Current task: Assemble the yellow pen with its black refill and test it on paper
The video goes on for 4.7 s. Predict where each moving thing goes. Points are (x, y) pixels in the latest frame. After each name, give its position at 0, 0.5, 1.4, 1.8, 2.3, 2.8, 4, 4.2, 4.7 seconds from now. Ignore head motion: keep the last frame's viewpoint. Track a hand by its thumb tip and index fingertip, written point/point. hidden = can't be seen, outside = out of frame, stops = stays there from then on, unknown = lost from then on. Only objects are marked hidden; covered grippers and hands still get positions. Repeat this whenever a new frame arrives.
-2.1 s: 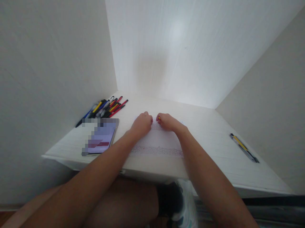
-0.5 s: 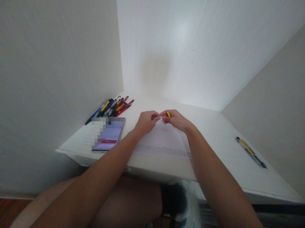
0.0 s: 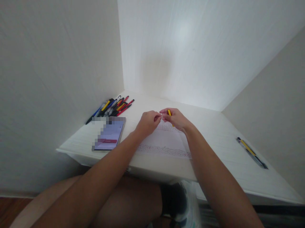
yellow pen barrel: (170, 114) (169, 117) (172, 114) (173, 113) (165, 111) (162, 114) (158, 111) stops
black pen grip with refill: hidden hidden (137, 130) (137, 130) (137, 130) hidden (142, 113) stops
left hand: (160, 116)/(161, 120) (160, 115)/(159, 119) (162, 116)/(163, 118) (162, 115)/(162, 117) (157, 111)/(158, 112) (155, 107)/(156, 107) (140, 114)/(144, 114) stops

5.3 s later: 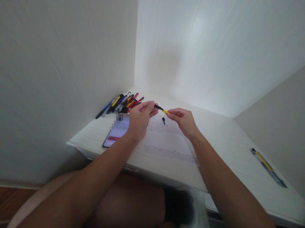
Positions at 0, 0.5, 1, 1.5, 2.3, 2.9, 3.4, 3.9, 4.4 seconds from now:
yellow pen barrel: (167, 113) (169, 113) (163, 114) (162, 119) (163, 124) (168, 125) (166, 119) (166, 130) (169, 131)
black pen grip with refill: (158, 107) (155, 108) (156, 108) (156, 110) (159, 113) (163, 116) (159, 113) (161, 119) (165, 119)
left hand: (156, 102)/(155, 103) (150, 100)/(151, 107) (153, 102)/(156, 104) (157, 101)/(158, 103) (162, 102)/(164, 103) (168, 105)/(172, 108) (161, 104)/(159, 107) (168, 107)/(169, 113) (173, 110)/(172, 113)
right hand: (167, 115)/(167, 113) (165, 114)/(166, 112) (163, 114)/(161, 119) (161, 116)/(159, 124) (162, 119)/(160, 128) (167, 119)/(169, 132) (160, 118)/(160, 123) (164, 127)/(162, 136) (168, 127)/(163, 136)

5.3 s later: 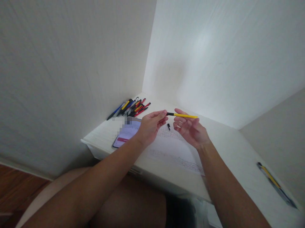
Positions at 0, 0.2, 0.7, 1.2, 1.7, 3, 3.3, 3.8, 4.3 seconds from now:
yellow pen barrel: (186, 116) (192, 124) (192, 128) (190, 136) (189, 137) (190, 136) (190, 137) (190, 137) (193, 136)
black pen grip with refill: (170, 114) (177, 122) (175, 128) (175, 136) (175, 137) (176, 137) stops
left hand: (168, 112)/(167, 114) (173, 123)/(168, 119) (174, 184)/(171, 160) (170, 186)/(170, 162) (169, 182)/(170, 164) (167, 176)/(171, 164) stops
right hand: (194, 117)/(176, 113) (180, 115)/(174, 119) (173, 127)/(172, 130) (173, 135)/(174, 139) (173, 136)/(173, 139) (174, 135)/(174, 140) (174, 136)/(174, 140) (174, 136)/(175, 140) (176, 134)/(176, 139)

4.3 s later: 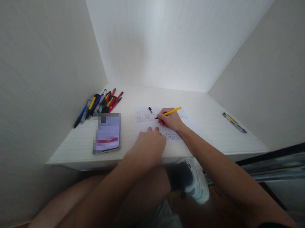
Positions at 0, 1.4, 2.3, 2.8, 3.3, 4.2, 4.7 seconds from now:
yellow pen barrel: (173, 111) (176, 130) (182, 118) (180, 119) (180, 122) (178, 124) (178, 121)
black pen grip with refill: (160, 117) (171, 118) (201, 119) (196, 118) (195, 119) stops
black pen clicker cap with clip: (150, 110) hidden (164, 120) (165, 120) (166, 122) (166, 124) (164, 119)
left hand: (159, 153)/(161, 141) (165, 122)/(163, 122) (165, 126)/(165, 122) (166, 125)/(166, 123) (167, 128)/(168, 127) (169, 131)/(169, 131) (167, 126)/(166, 123)
right hand: (158, 114)/(159, 118) (162, 122)/(164, 119) (185, 118)/(188, 115) (186, 122)/(185, 115) (180, 116)/(183, 117) stops

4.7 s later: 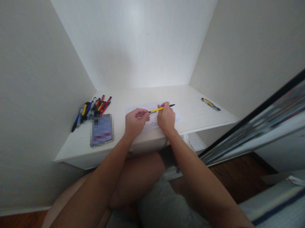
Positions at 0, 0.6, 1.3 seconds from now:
yellow pen barrel: (158, 110) (161, 117) (207, 104)
black pen grip with refill: (170, 106) (172, 122) (215, 108)
black pen clicker cap with clip: (150, 112) (151, 113) (201, 101)
left hand: (149, 114)/(148, 113) (150, 113)/(149, 113) (151, 115)/(151, 120)
right hand: (160, 106)/(162, 106) (169, 121)/(166, 118) (213, 109)/(213, 108)

